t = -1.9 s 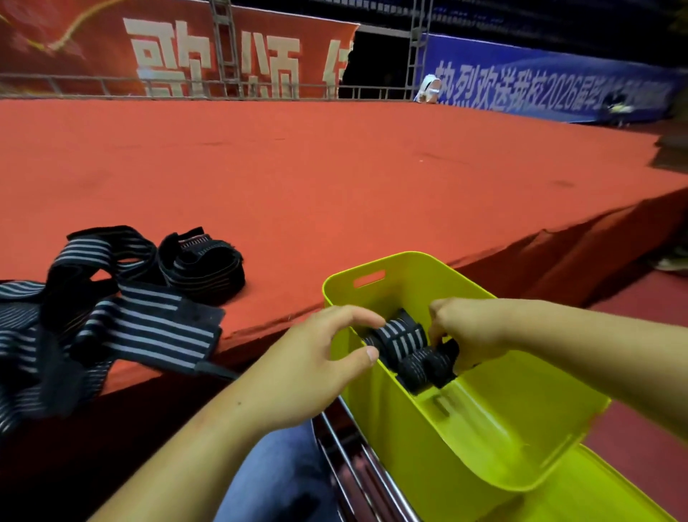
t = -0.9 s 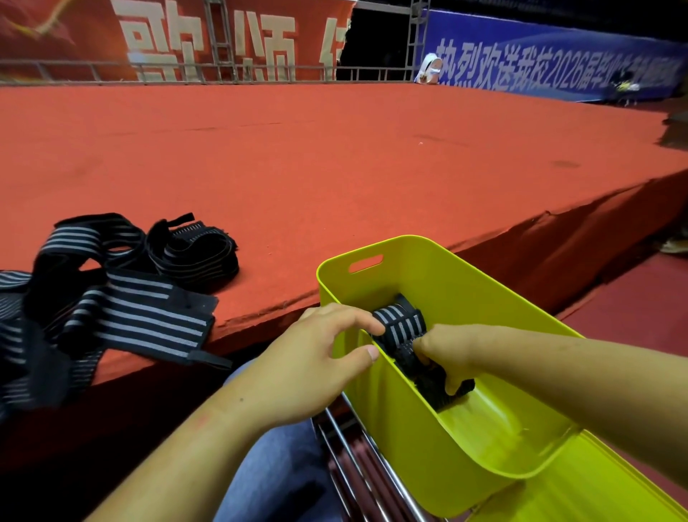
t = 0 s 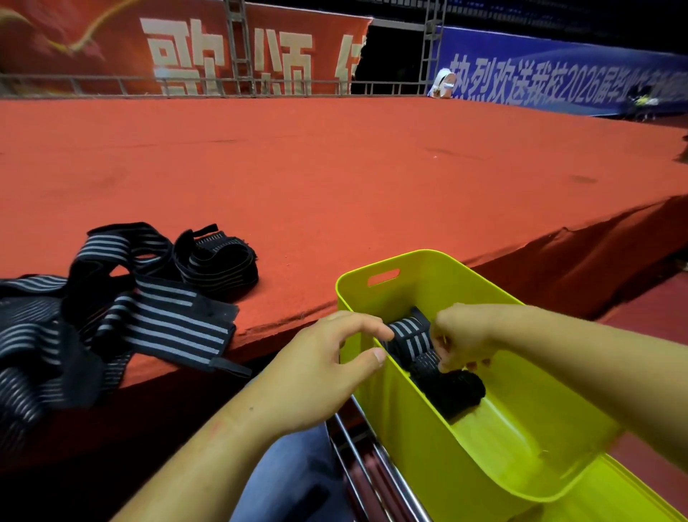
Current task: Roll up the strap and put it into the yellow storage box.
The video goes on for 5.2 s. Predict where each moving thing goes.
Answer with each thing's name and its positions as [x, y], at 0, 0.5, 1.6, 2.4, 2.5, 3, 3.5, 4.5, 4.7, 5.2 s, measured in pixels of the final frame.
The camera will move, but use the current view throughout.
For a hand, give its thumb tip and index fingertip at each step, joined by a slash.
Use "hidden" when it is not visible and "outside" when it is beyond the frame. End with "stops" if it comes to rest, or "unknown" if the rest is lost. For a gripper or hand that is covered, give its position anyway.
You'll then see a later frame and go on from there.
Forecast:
black strap with thin stripes: [27, 404] [27, 404] [27, 404] [59, 422] [65, 424] [98, 398] [123, 392] [148, 455] [148, 449] [110, 437]
left hand: [382, 349]/[394, 337] [207, 308]/[221, 299] outside [4, 436]/[2, 407] outside outside outside [90, 389]/[105, 376] [70, 406]/[104, 395] outside
right hand: [442, 365]/[453, 360] [294, 256]/[314, 272] [15, 431]/[27, 407] [58, 431]/[20, 431] [71, 435]/[29, 443] [159, 393]/[136, 407] [117, 384]/[87, 383] [110, 440]/[59, 479] [136, 422]/[93, 453] [152, 412]/[122, 421]

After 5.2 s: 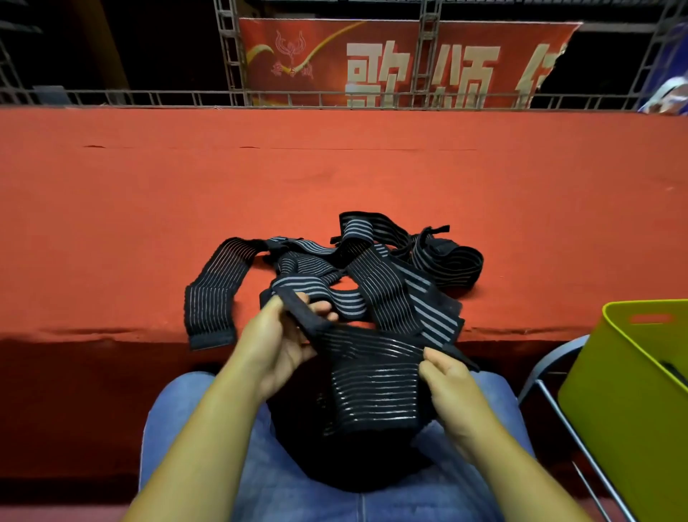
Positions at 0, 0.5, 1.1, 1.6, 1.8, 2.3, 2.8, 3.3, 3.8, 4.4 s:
black strap with thin stripes: [371, 377] [352, 362] [399, 372] [385, 381] [398, 389] [387, 363] [396, 362] [385, 378] [387, 403] [379, 375]
left hand: [296, 296]/[311, 302] [245, 272]/[253, 278] [385, 342]/[394, 335] [341, 335]/[350, 339] [296, 313]/[306, 315] [333, 312]/[338, 306] [358, 342]/[365, 341] [350, 318]/[372, 306] [391, 351]/[395, 351] [359, 327]/[369, 314]
right hand: [412, 371]/[395, 368] [428, 337]/[425, 343] [429, 298]/[440, 342] [434, 303]/[441, 357] [478, 294]/[473, 340] [444, 288]/[412, 298] [467, 279]/[430, 296] [418, 312]/[380, 321] [411, 310]/[356, 349] [384, 351]/[369, 330]

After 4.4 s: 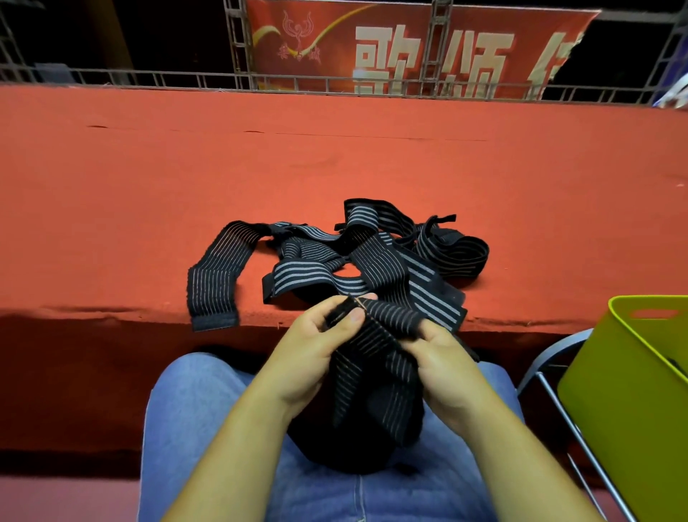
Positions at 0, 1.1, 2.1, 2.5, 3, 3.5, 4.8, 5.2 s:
black strap with thin stripes: [382, 361] [381, 344] [384, 336] [376, 346] [378, 346] [386, 355] [381, 355] [380, 348]
left hand: [364, 313]/[374, 299] [350, 307]/[356, 291] [352, 304]/[359, 294] [342, 305]/[351, 296] [346, 306]/[354, 294] [362, 308]/[373, 300] [359, 301]/[362, 283] [371, 316]/[366, 295]
right hand: [388, 338]/[373, 316] [417, 309]/[409, 297] [417, 297]/[398, 294] [398, 312]/[383, 317] [405, 308]/[381, 309] [395, 320]/[376, 306] [401, 305]/[384, 299] [393, 296]/[381, 291]

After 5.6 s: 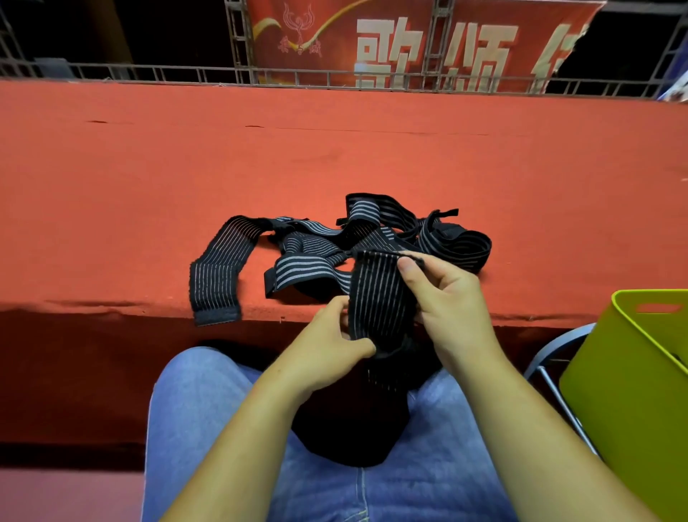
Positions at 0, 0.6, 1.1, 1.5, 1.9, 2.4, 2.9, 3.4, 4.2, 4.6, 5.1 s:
black strap with thin stripes: [383, 317] [379, 308] [378, 295] [383, 289] [381, 291] [372, 318] [373, 334] [372, 330] [370, 333] [376, 324] [373, 324]
left hand: [368, 346]/[371, 311] [343, 377]/[363, 359] [333, 386]/[352, 377] [366, 367]/[369, 348] [372, 295]/[376, 296] [352, 273]/[362, 255] [348, 305]/[364, 297] [351, 313]/[356, 303] [348, 318]/[360, 302] [350, 323]/[356, 290] [354, 320]/[360, 296]
right hand: [403, 262]/[391, 256] [408, 242]/[395, 236] [427, 202]/[418, 197] [428, 196]/[413, 197] [423, 208]/[394, 212] [398, 259]/[378, 255] [393, 310]/[381, 286] [397, 322]/[382, 290] [387, 297]/[371, 303] [392, 313]/[388, 286] [387, 314]/[370, 308]

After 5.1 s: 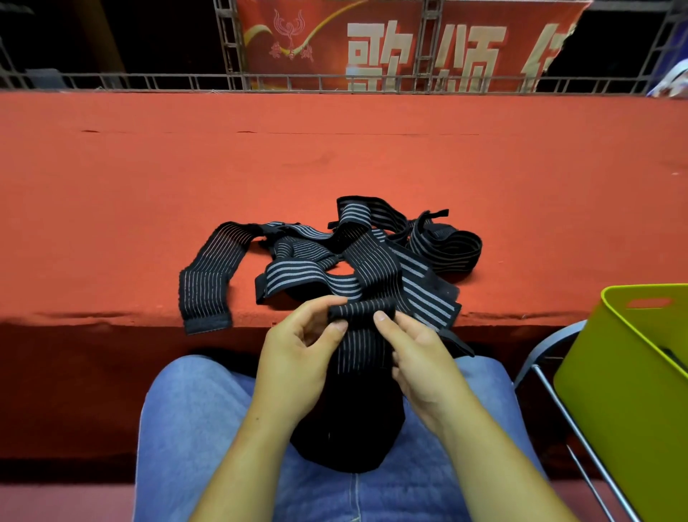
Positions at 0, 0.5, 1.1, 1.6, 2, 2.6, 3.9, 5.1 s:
black strap with thin stripes: [361, 328] [365, 327] [362, 326] [370, 330] [369, 328] [371, 340] [364, 330] [364, 330]
left hand: [342, 325]/[347, 300] [333, 327]/[347, 300] [344, 327]/[350, 301] [342, 327]/[350, 300] [351, 324]/[355, 304] [352, 333]/[361, 307] [342, 332]/[352, 300] [345, 339]/[355, 309]
right hand: [376, 317]/[359, 312] [377, 314]/[369, 296] [376, 309]/[357, 311] [375, 314]/[371, 296] [376, 321]/[374, 284] [379, 300]/[363, 312] [371, 299]/[362, 300] [370, 307]/[362, 300]

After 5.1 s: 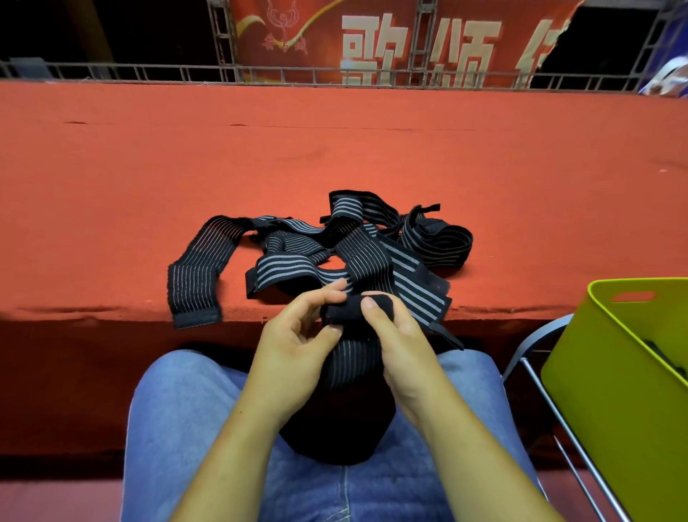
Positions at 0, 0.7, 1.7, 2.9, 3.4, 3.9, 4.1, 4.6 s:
black strap with thin stripes: [354, 323] [357, 319] [382, 305] [383, 307] [388, 305] [375, 311] [362, 312] [361, 318]
left hand: [335, 332]/[346, 302] [342, 303]/[327, 266] [361, 338]/[360, 345] [376, 361]/[391, 357] [367, 346]/[373, 318] [338, 304]/[346, 295] [342, 306]/[341, 282] [337, 329]/[342, 296]
right hand: [360, 299]/[353, 293] [366, 298]/[365, 269] [395, 285]/[396, 272] [397, 280]/[398, 268] [402, 278]/[397, 269] [383, 296]/[385, 273] [369, 310]/[369, 283] [366, 301]/[358, 285]

